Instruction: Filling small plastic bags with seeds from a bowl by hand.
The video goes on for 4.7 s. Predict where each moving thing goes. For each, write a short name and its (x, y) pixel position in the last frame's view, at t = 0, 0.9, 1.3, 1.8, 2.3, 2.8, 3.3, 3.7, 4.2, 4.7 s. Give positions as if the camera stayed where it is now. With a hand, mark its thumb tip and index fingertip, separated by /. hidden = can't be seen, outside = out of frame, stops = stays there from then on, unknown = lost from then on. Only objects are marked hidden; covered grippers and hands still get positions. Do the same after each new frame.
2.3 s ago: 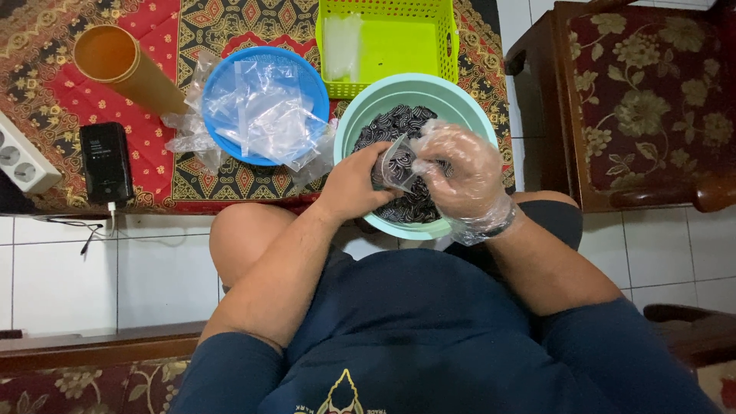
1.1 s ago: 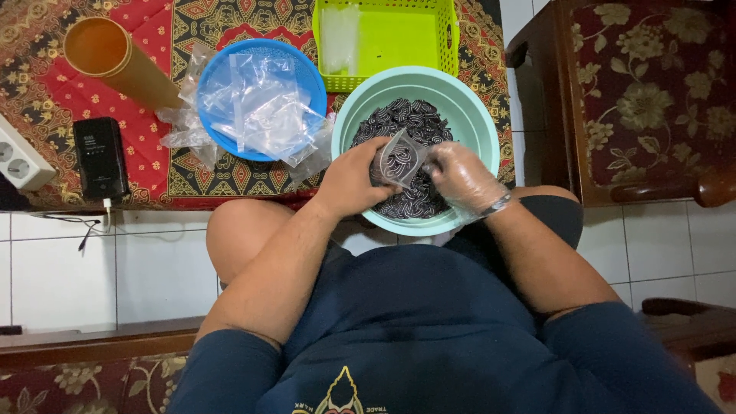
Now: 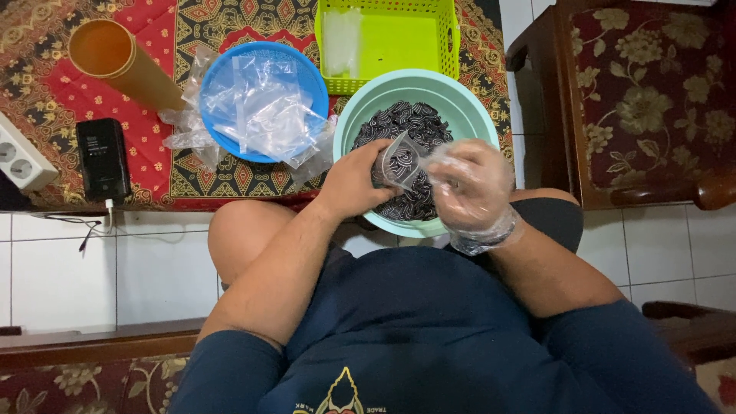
right hand: (433, 174)/(427, 170) (420, 188)/(427, 184) (441, 154)/(438, 150) (419, 163)/(417, 167) (435, 155)/(430, 149) (425, 177)/(427, 171) (435, 166)/(433, 162) (437, 160)/(439, 153) (428, 158)/(432, 149) (435, 172)/(432, 168)

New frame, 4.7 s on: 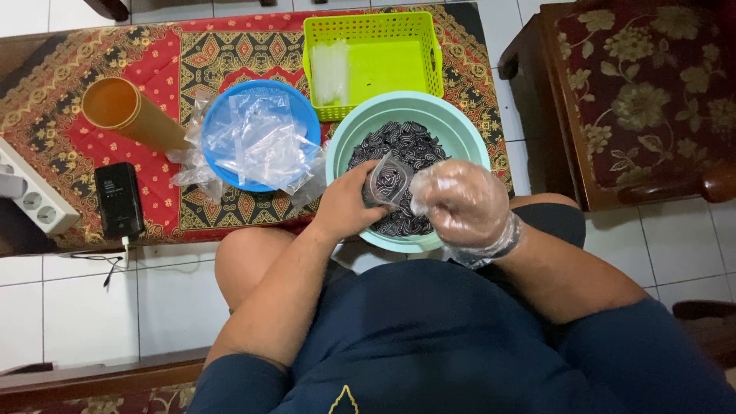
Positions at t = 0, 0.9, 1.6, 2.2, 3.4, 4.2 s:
small clear plastic bag of dark striped seeds: (388, 182) (387, 181) (381, 178) (403, 196) (390, 179) (390, 176)
left hand: (391, 211)/(382, 163) (395, 210)/(379, 162) (392, 197)/(374, 157) (415, 222)/(398, 179) (397, 203)/(381, 164) (399, 197)/(385, 157)
right hand: (412, 191)/(408, 187) (415, 208)/(412, 201) (438, 167)/(435, 158) (451, 179)/(456, 167) (416, 217)/(412, 205) (416, 200)/(417, 194)

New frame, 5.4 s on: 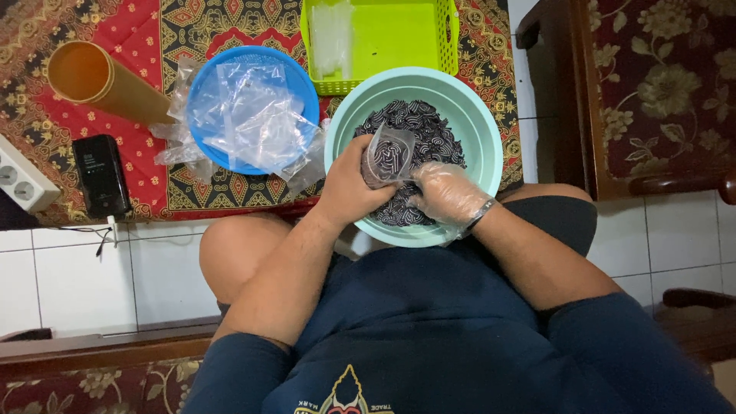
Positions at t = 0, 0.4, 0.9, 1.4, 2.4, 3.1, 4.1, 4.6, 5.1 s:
left hand: (396, 186)/(378, 138) (391, 182)/(375, 139) (406, 198)/(388, 147) (401, 190)/(377, 137) (401, 189)/(382, 138) (404, 203)/(393, 149) stops
right hand: (414, 200)/(413, 182) (415, 195)/(418, 194) (461, 187)/(472, 187) (418, 173)/(413, 162) (445, 150)/(446, 150) (405, 175)/(416, 171) (415, 198)/(420, 186) (407, 210)/(412, 203) (429, 175)/(426, 163)

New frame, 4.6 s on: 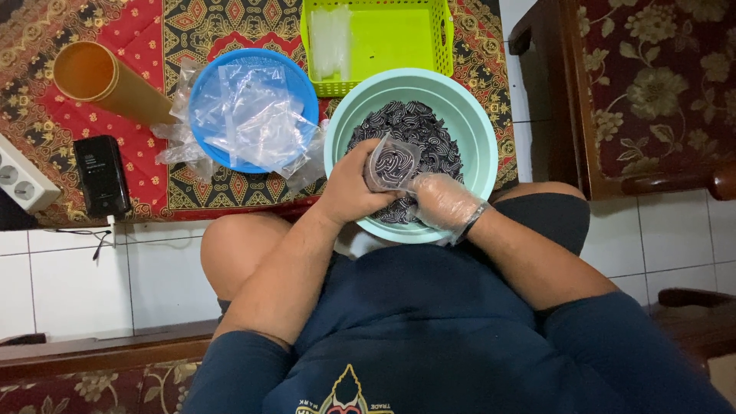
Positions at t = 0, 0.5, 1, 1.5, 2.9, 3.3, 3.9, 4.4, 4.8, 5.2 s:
right hand: (405, 208)/(410, 200) (426, 170)/(423, 159) (412, 161)/(415, 146) (429, 166)/(424, 159) (414, 202)/(411, 197) (436, 161)/(431, 160) (436, 165)/(440, 157) (400, 216)/(401, 189) (405, 200)/(407, 207) (441, 166)/(438, 168)

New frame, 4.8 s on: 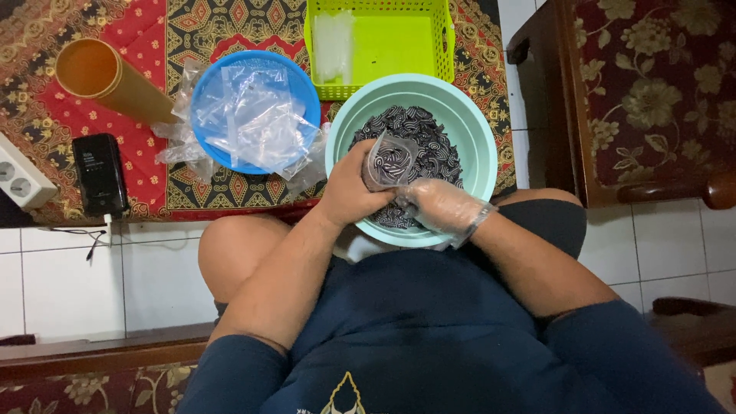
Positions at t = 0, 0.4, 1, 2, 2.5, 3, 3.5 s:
right hand: (406, 204)/(407, 211) (444, 169)/(440, 171) (439, 165)/(448, 157) (466, 188)/(480, 179) (423, 156)/(418, 153) (411, 208)/(413, 203) (454, 163)/(461, 153)

